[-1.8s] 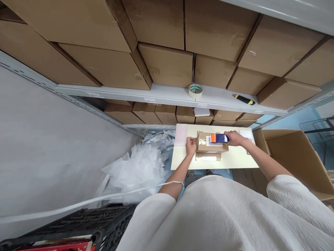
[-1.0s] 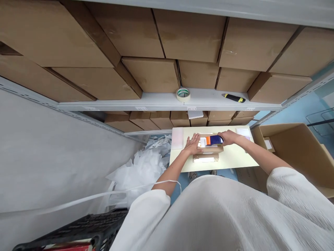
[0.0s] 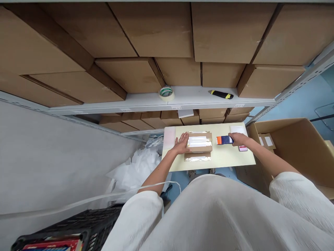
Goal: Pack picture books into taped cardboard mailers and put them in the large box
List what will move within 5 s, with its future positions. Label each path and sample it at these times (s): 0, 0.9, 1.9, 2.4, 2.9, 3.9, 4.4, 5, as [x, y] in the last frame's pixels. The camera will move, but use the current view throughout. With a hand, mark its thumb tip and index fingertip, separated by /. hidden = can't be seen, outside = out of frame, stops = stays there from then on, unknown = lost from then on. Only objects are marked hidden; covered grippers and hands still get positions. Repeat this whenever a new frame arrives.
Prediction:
small cardboard mailer box: [199, 144] [199, 144] [199, 145] [198, 145] [198, 142] [198, 141] [195, 136] [194, 138]
orange and blue tape dispenser: [224, 140] [217, 138] [225, 138] stops
left hand: [190, 151]/[189, 133] [191, 151]/[190, 133] [192, 151]/[190, 134] [191, 141]/[184, 130] [186, 137]/[185, 131] [188, 138]/[183, 132] [176, 136]/[180, 136] [190, 138]/[191, 130]
right hand: [235, 144]/[230, 140] [223, 142]/[221, 138] [224, 143]/[225, 142] [206, 139]/[213, 132] [208, 137]/[211, 132] [209, 137]/[212, 132] [217, 134]/[215, 133] [199, 140]/[195, 140]

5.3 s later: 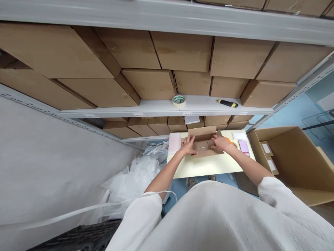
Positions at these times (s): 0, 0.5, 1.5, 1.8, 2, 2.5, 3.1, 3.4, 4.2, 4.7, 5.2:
pink wrapped picture book: [175, 142] [175, 142] [175, 143] [176, 143] [175, 143] [177, 129] [212, 124] [207, 141] [207, 143] [204, 141] [204, 141]
left hand: [198, 154]/[195, 137] [197, 156]/[197, 136] [173, 146]/[169, 144] [174, 146]/[171, 144] [175, 146]/[172, 145] [173, 135]/[173, 132] [201, 129]/[203, 126] [199, 139]/[201, 137] [197, 141]/[199, 135] [189, 149]/[192, 143] [192, 148]/[189, 141]
right hand: [212, 148]/[210, 141] [213, 153]/[209, 133] [215, 152]/[210, 131] [215, 153]/[210, 132] [215, 152]/[210, 132] [214, 153]/[210, 133] [214, 153]/[211, 133] [213, 152]/[213, 132] [215, 143]/[216, 131] [217, 138]/[216, 136] [216, 137]/[214, 132]

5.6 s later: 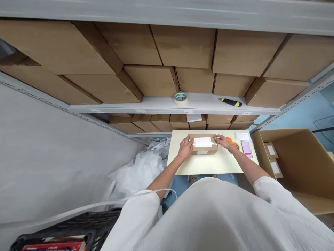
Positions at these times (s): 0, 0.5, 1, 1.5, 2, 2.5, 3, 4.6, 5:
orange and blue tape dispenser: [232, 143] [231, 144] [230, 144] [219, 135] [205, 139] [206, 139] [203, 141] [202, 138] [202, 138]
left hand: [192, 145]/[193, 139] [194, 148]/[194, 139] [194, 148]/[194, 140] [194, 147]/[194, 140] [193, 147]/[194, 140] [197, 138]/[194, 136] [194, 140]/[189, 134] unknown
right hand: [214, 138]/[213, 138] [228, 149]/[230, 147] [230, 149]/[230, 148] [225, 138]/[222, 137] [212, 138]/[214, 139] [212, 138]/[214, 139] [211, 149]/[207, 140] [212, 143]/[209, 137] [213, 143]/[209, 138]

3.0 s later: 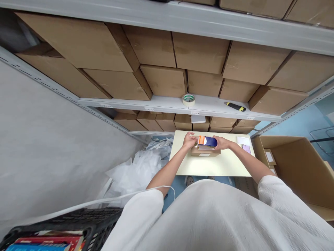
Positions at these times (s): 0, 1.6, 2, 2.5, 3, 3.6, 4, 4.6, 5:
orange and blue tape dispenser: [207, 142] [204, 139] [205, 139] [231, 142] [229, 142] [225, 141] [224, 141] [228, 143] [225, 122]
right hand: [214, 150]/[210, 141] [215, 145]/[212, 138] [216, 145]/[213, 140] [241, 146]/[237, 142] [237, 148]/[233, 143] [231, 145]/[229, 143] [231, 144]/[229, 142] [231, 151]/[231, 147] [230, 125]/[228, 126]

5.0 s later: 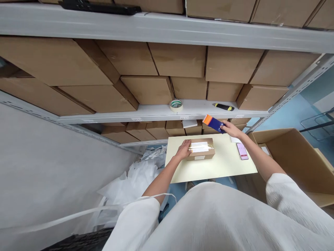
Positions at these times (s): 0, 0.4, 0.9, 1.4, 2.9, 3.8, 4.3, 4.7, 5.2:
orange and blue tape dispenser: [214, 123] [201, 107] stops
white shipping label: hidden hidden hidden hidden hidden [239, 135] [233, 134] [226, 134] [224, 136]
left hand: [190, 151]/[192, 140] [191, 152]/[192, 140] [190, 153]/[193, 141] [203, 150]/[207, 142] [228, 148]/[229, 144] [235, 136]/[236, 133] [227, 137]/[226, 133] [227, 136]/[225, 132] [224, 137]/[218, 132]
right hand: [220, 126]/[219, 127] [206, 111]/[204, 107] [207, 111]/[205, 104] [236, 132]/[234, 130] [233, 138]/[233, 138] [244, 134]/[243, 135] [253, 136]/[252, 137] [254, 136]/[253, 134] [231, 141]/[230, 137]

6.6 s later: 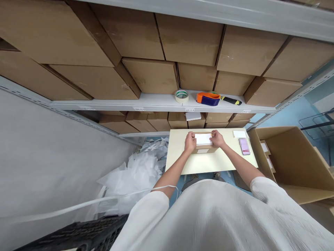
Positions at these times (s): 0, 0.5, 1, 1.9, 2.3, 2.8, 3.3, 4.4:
small cardboard mailer box: [204, 143] [204, 143] [202, 142] [203, 143] [207, 141] [235, 139] [285, 151] [255, 152]
white shipping label: [204, 139] [203, 140] [203, 140] [204, 141] [208, 140] [237, 139] [290, 152] [258, 150]
left hand: [195, 140]/[195, 135] [194, 140]/[195, 137] [197, 143]/[201, 138] [199, 151]/[195, 136] [201, 150]/[200, 134] [229, 148]/[230, 131] [277, 155]/[285, 142] [257, 144]/[260, 138]
right hand: [211, 138]/[212, 133] [212, 139]/[211, 134] [205, 143]/[204, 138] [209, 150]/[213, 137] [215, 150]/[218, 135] [241, 152]/[248, 139] [289, 165]/[302, 156] [261, 157]/[264, 157]

